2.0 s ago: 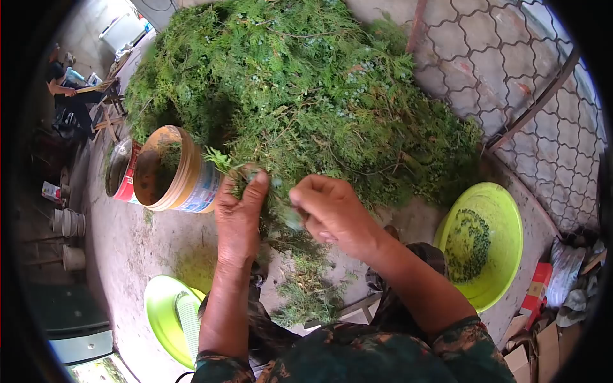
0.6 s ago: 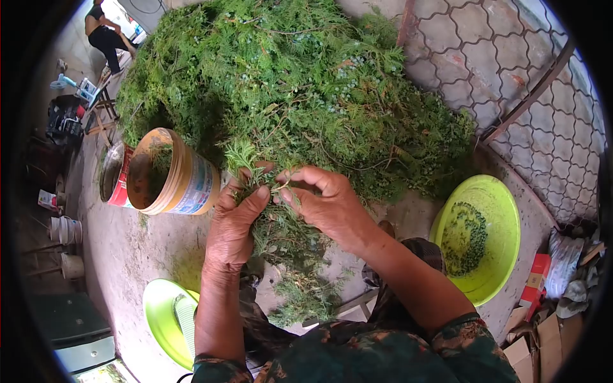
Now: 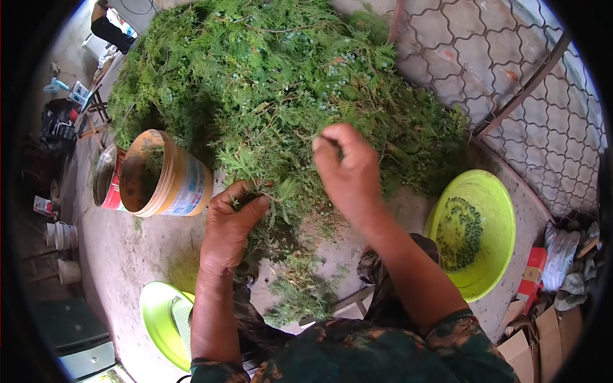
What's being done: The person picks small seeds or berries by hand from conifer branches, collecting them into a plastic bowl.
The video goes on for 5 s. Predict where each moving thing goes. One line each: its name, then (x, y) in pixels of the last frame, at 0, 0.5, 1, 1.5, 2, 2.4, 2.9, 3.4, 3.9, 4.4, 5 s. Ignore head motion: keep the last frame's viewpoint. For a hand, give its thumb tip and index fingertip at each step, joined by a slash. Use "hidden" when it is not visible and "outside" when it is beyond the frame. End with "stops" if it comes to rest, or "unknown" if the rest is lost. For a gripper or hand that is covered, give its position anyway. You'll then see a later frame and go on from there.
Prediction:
green conifer sprig: (263, 196) (268, 198) (279, 207) (274, 207) (265, 199) (257, 197) (256, 197) (247, 197) (260, 218) (283, 223) (289, 225)
handful of blue-green berries: hidden hidden hidden hidden (325, 181) (306, 188) (311, 195) (346, 147) hidden hidden hidden
left hand: (267, 199)/(269, 188) (268, 198)/(267, 183) (274, 197)/(266, 194) (263, 191)/(260, 177) (256, 184)/(259, 175) (246, 183)/(245, 172) (250, 183)/(245, 177) (245, 185)/(241, 180) (252, 208)/(247, 195) (277, 209)/(275, 203) (281, 237)/(271, 228)
right hand: (312, 151)/(315, 146) (278, 186)/(276, 183) (283, 192)/(281, 190) (279, 183)/(284, 194) (311, 157)/(307, 167) (304, 166)/(295, 177) (303, 172)/(292, 184) (347, 147)/(344, 138) (488, 212)/(486, 211) (349, 233)/(353, 204) (328, 228)/(330, 227)

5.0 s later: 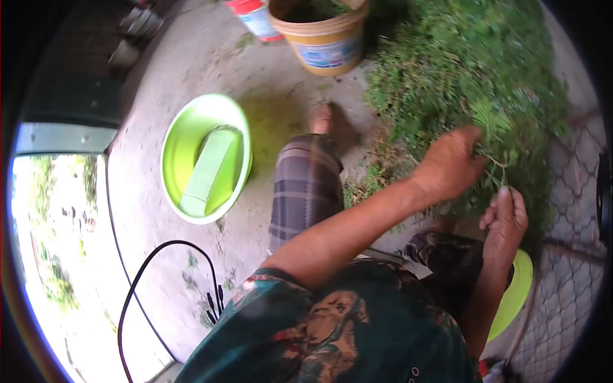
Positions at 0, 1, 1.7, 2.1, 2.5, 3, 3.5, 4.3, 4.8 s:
green conifer sprig: (487, 158) (454, 136) (429, 155) (428, 159) (408, 158) (462, 180) (475, 174) (474, 163) (473, 164)
left hand: (482, 160)/(476, 145) (454, 136)/(449, 122) (435, 147)/(426, 145) (431, 153)/(425, 151) (415, 155)/(410, 152) (286, 185)/(279, 162) (255, 277)/(259, 271) (256, 299)/(257, 294) (248, 270)/(249, 264)
right hand: (507, 190)/(500, 190) (455, 173)/(455, 166) (399, 307)/(394, 296) (403, 321)/(398, 301) (431, 268)/(431, 255) (445, 200)/(444, 183) (459, 191)/(457, 184) (457, 182)/(452, 175) (459, 182)/(462, 165)

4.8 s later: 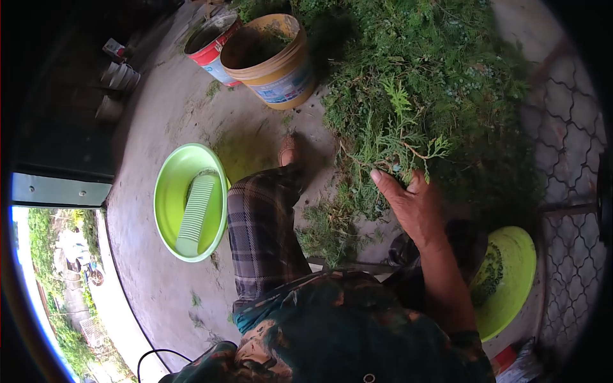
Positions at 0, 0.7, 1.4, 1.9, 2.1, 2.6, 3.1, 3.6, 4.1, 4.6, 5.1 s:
green conifer sprig: (391, 153) (401, 152) (413, 156) (405, 136) (404, 126) (392, 129) (393, 137) (375, 154) (373, 156) (375, 140) (376, 133)
left hand: (240, 297)/(241, 292) (230, 286)/(231, 280) (234, 271)/(236, 265) (387, 148)/(381, 125) (392, 135)/(390, 126) (386, 130)/(386, 126) (383, 135)/(387, 134) (371, 131)/(370, 131) (365, 132)/(376, 135) (368, 112)/(379, 120) (367, 109)/(362, 132)
right hand: (377, 174)/(383, 158) (386, 174)/(390, 164) (404, 167)/(407, 177) (395, 153)/(390, 158) (404, 138)/(406, 150) (481, 119)/(464, 120) (412, 129)/(406, 136) (404, 130)/(400, 134) (408, 131)/(408, 134) (410, 128)/(398, 147) (428, 126)/(422, 132)

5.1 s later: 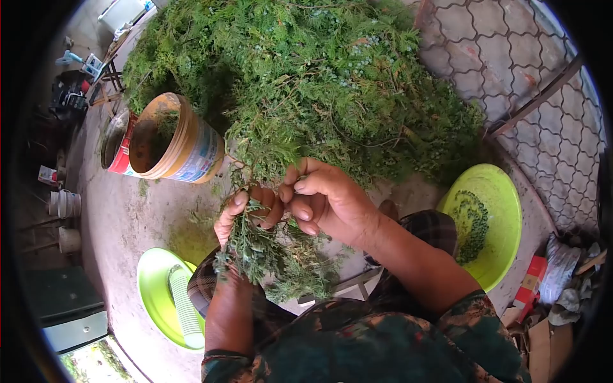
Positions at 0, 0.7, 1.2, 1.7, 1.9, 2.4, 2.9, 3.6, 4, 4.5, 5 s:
green conifer sprig: (254, 211) (258, 216) (254, 210) (256, 201) (260, 200) (249, 193) (253, 196) (249, 204) (253, 200) (240, 200) (266, 206)
handful of blue-green berries: (300, 182) (290, 198) (301, 195) (303, 195) (303, 195) (305, 195) (301, 191) (293, 206) (288, 216) (340, 171) hidden
left hand: (236, 192)/(246, 211) (247, 193)/(267, 192) (235, 178)/(248, 181) (241, 181)/(247, 177) (253, 182)/(252, 176) (233, 177)/(243, 178) (238, 175)/(247, 175) (230, 189)/(239, 182) (240, 184)/(242, 175) (235, 179)/(237, 173) (276, 207)/(271, 201)
right hand: (298, 173)/(297, 181) (290, 191)/(286, 194) (277, 201)/(281, 204) (278, 197)/(281, 199) (277, 195)/(280, 198) (299, 171)/(299, 179) (281, 193)/(279, 177) (284, 183)/(283, 204) (281, 194)/(282, 203) (343, 151)/(335, 162) (484, 221)/(487, 213)

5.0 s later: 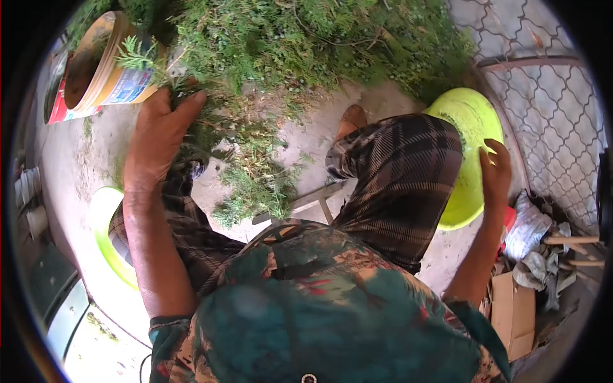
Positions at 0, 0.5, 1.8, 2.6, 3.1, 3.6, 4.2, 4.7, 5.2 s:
green conifer sprig: (190, 98) (204, 93) (175, 83) (180, 75) (175, 78) (185, 63) (188, 75) (190, 72) (184, 73)
left hand: (202, 95)/(199, 90) (210, 91)/(206, 87) (165, 81)/(168, 65) (179, 73)/(181, 51) (164, 63)/(162, 51) (182, 56)/(178, 38) (164, 67)/(165, 52) (180, 65)/(180, 44) (163, 64)/(166, 48)
right hand: (482, 147)/(486, 139) (315, 292)/(301, 270) (278, 150)/(283, 142) (250, 77)/(251, 69) (241, 63)/(244, 79) (225, 73)/(226, 80) (220, 83)/(224, 60) (200, 81)/(206, 84) (235, 86)/(228, 81)

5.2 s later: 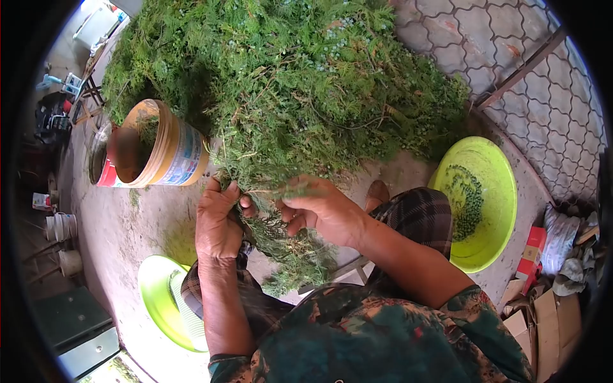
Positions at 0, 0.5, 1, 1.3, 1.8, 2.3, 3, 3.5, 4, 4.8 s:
green conifer sprig: (251, 190) (247, 189) (240, 194) (241, 194) (237, 195) (237, 198) (242, 195) (240, 195) (227, 199) (228, 215)
left hand: (235, 183)/(233, 169) (233, 184)/(229, 168) (218, 184)/(214, 169) (224, 186)/(219, 172) (214, 184)/(209, 170) (209, 184)/(204, 172) unknown
right hand: (287, 200)/(280, 194) (277, 194)/(279, 202) (278, 204)/(275, 196) (271, 197)/(270, 189) (272, 199)/(272, 204) (279, 202)/(272, 195) (288, 189)/(273, 170) (280, 196)/(272, 188) (293, 188)/(294, 192) (257, 203)/(259, 203)

